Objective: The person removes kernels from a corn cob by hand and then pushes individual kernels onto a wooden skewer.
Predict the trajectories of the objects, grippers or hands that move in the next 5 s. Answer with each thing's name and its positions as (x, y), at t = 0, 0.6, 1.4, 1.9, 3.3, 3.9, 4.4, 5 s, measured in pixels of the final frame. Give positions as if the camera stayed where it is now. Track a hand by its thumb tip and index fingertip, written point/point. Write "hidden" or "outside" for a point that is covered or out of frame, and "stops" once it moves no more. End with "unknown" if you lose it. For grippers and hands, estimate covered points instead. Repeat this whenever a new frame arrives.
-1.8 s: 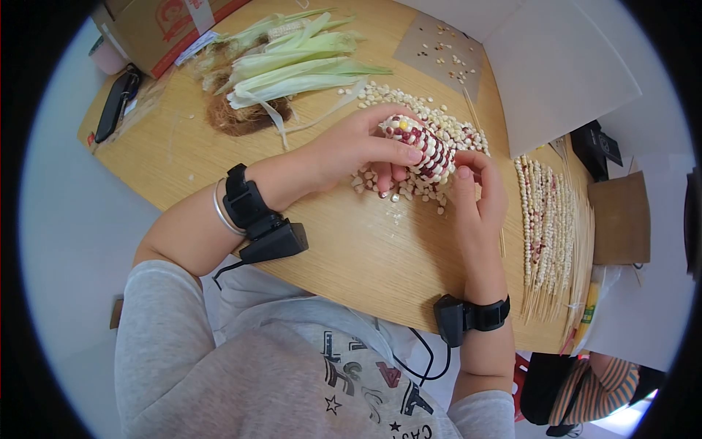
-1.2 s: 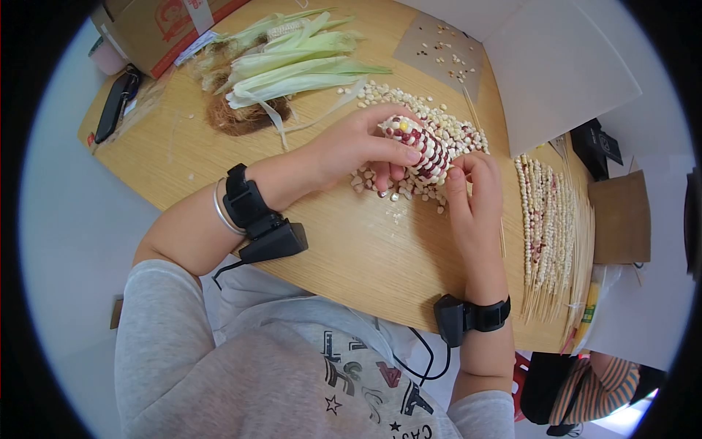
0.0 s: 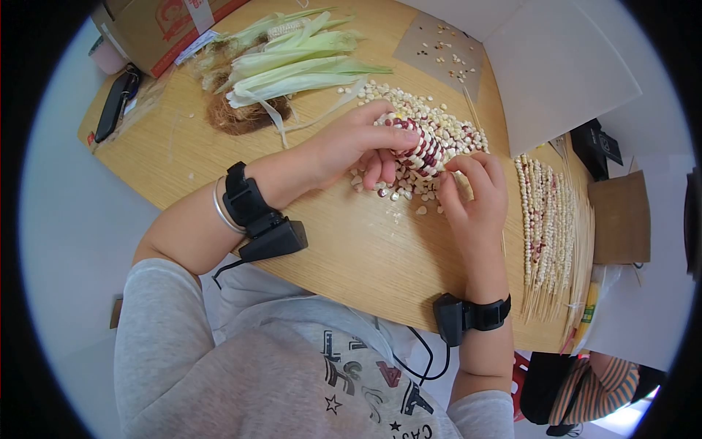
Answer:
purple and white corn cob: (423, 149) (423, 150) (423, 149) (424, 133) (426, 145) (424, 151) (418, 147) (424, 151)
left hand: (416, 134)/(405, 134) (416, 135)/(406, 131) (413, 136)/(406, 136) (406, 114)/(400, 117) (413, 134)/(411, 127) (416, 140)/(410, 138) (398, 112)/(396, 136) (394, 109)/(399, 136)
right hand: (446, 176)/(452, 167) (445, 176)/(453, 171) (444, 174)/(451, 175) (455, 172)/(460, 175) (448, 168)/(455, 154) (448, 177)/(454, 170) (462, 174)/(467, 168) (488, 357)/(483, 354)

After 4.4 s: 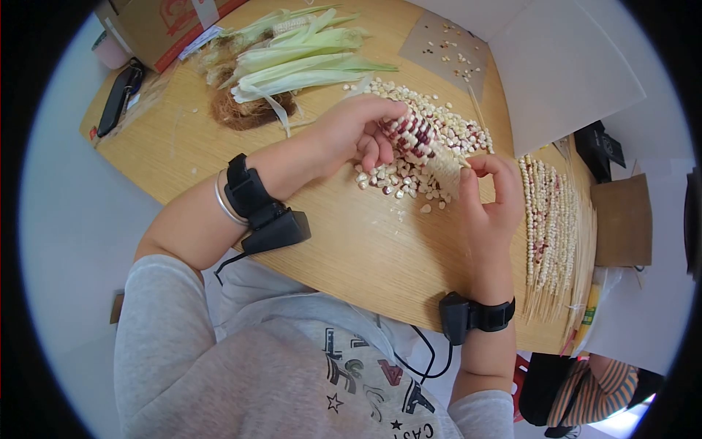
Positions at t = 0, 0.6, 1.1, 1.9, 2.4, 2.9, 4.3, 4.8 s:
purple and white corn cob: (423, 145) (429, 149) (427, 143) (429, 146) (428, 149) (430, 152) (428, 153) (432, 127)
left hand: (404, 110)/(402, 133) (401, 107)/(405, 133) (399, 105)/(405, 133) (415, 127)/(413, 125) (415, 139)/(408, 136) (413, 133)/(405, 135) (417, 142)/(407, 140) (389, 97)/(397, 127)
right hand: (467, 173)/(473, 167) (493, 356)/(489, 353) (460, 162)/(459, 149) (438, 171)/(450, 154) (443, 171)/(450, 158) (458, 172)/(461, 156) (462, 165)/(465, 167) (480, 163)/(483, 164)

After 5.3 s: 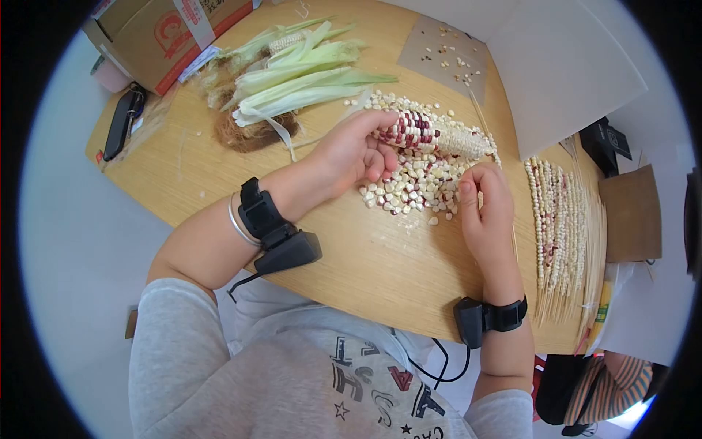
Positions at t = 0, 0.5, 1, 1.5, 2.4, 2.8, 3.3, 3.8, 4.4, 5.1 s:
purple and white corn cob: (432, 134) (433, 134) (432, 135) (431, 134) (432, 138) (433, 139) (438, 124) (417, 102) (431, 141) (434, 151)
left hand: (387, 113)/(398, 139) (387, 113)/(397, 141) (388, 114)/(399, 141) (388, 113)/(398, 139) (394, 115)/(399, 137) (389, 112)/(401, 135) (374, 99)/(399, 126) (353, 86)/(385, 105) (384, 114)/(399, 118) (397, 134)/(405, 123)
right hand: (464, 179)/(467, 183) (463, 178)/(465, 181) (450, 187)/(451, 181) (437, 206)/(435, 196) (467, 249)/(452, 252) (447, 199)/(436, 198) (440, 214)/(432, 209) (472, 184)/(473, 167) (484, 183)/(480, 173) (464, 184)/(473, 159)

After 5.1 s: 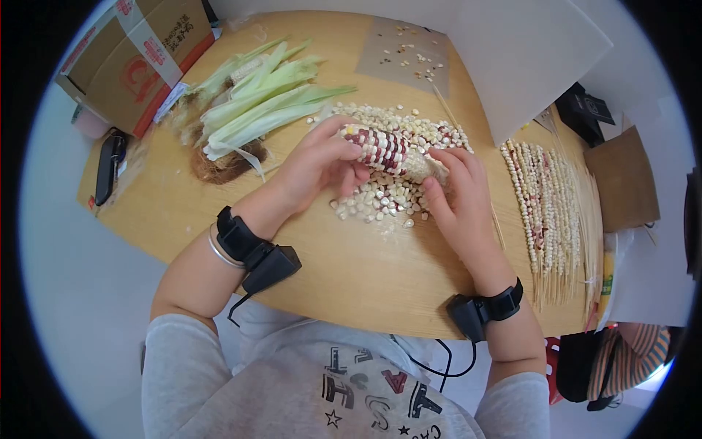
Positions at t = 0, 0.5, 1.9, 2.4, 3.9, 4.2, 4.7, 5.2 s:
purple and white corn cob: (395, 155) (395, 163) (397, 173) (396, 173) (394, 174) (395, 172) (395, 169) (395, 164)
left hand: (355, 145)/(363, 132) (371, 163)/(374, 142) (386, 186)/(389, 153) (384, 183)/(387, 154) (384, 185)/(386, 155) (386, 177)/(385, 154) (377, 156)/(379, 149) (369, 140)/(372, 155)
right hand: (432, 182)/(437, 156) (413, 191)/(425, 158) (429, 187)/(429, 167) (424, 188)/(426, 167) (430, 181)/(438, 178) (430, 188)/(437, 182) (435, 191)/(441, 184) (417, 193)/(424, 164)

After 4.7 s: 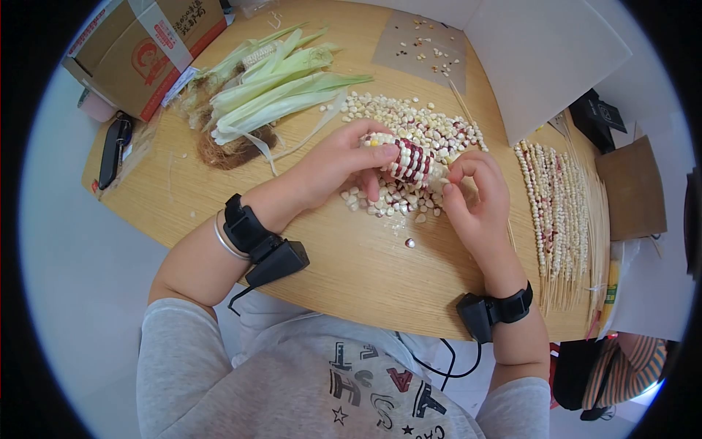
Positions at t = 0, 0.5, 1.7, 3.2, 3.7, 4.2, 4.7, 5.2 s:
purple and white corn cob: (410, 161) (410, 157) (412, 165) (414, 140) (416, 157) stops
left hand: (393, 147)/(394, 140) (386, 130)/(387, 146) (402, 161)/(394, 158) (358, 107)/(375, 132) (382, 126)/(397, 146) (392, 137)/(392, 142) (384, 128)/(395, 142) (386, 130)/(397, 138)
right hand: (450, 187)/(457, 180) (432, 188)/(441, 158) (446, 175)/(444, 163) (426, 219)/(408, 210) (435, 183)/(446, 162) (444, 180)/(452, 173) (445, 186)/(453, 181) (436, 181)/(448, 155)

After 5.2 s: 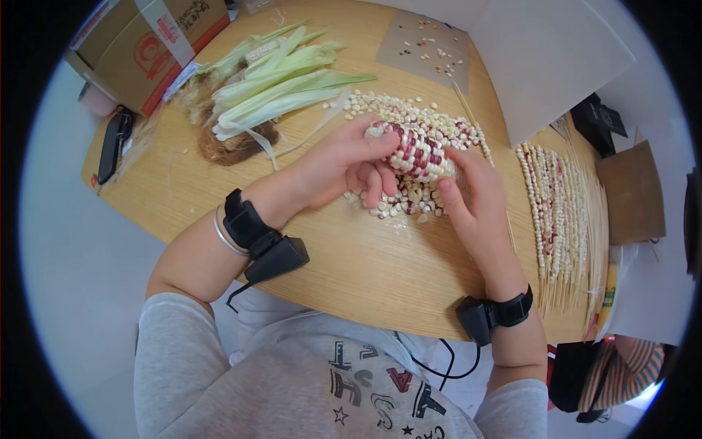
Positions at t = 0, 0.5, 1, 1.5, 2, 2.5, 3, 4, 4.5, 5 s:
purple and white corn cob: (420, 155) (417, 157) (418, 161) (416, 136) (419, 159) (415, 157) (408, 129) (416, 130) (417, 162) (420, 162)
left hand: (390, 128)/(400, 137) (395, 132)/(397, 142) (390, 130)/(400, 151) (357, 106)/(386, 138) (382, 123)/(401, 148) (404, 164)/(404, 132) (375, 114)/(378, 112) (362, 107)/(381, 118) (397, 152)/(400, 133) (403, 158)/(400, 144)
right hand: (439, 181)/(451, 155) (440, 181)/(446, 162) (447, 185)/(454, 181) (435, 190)/(448, 178) (435, 184)/(443, 164) (444, 181)/(446, 168) (460, 177)/(463, 166) (436, 207)/(422, 191) (437, 188)/(446, 166) (448, 184)/(457, 177)

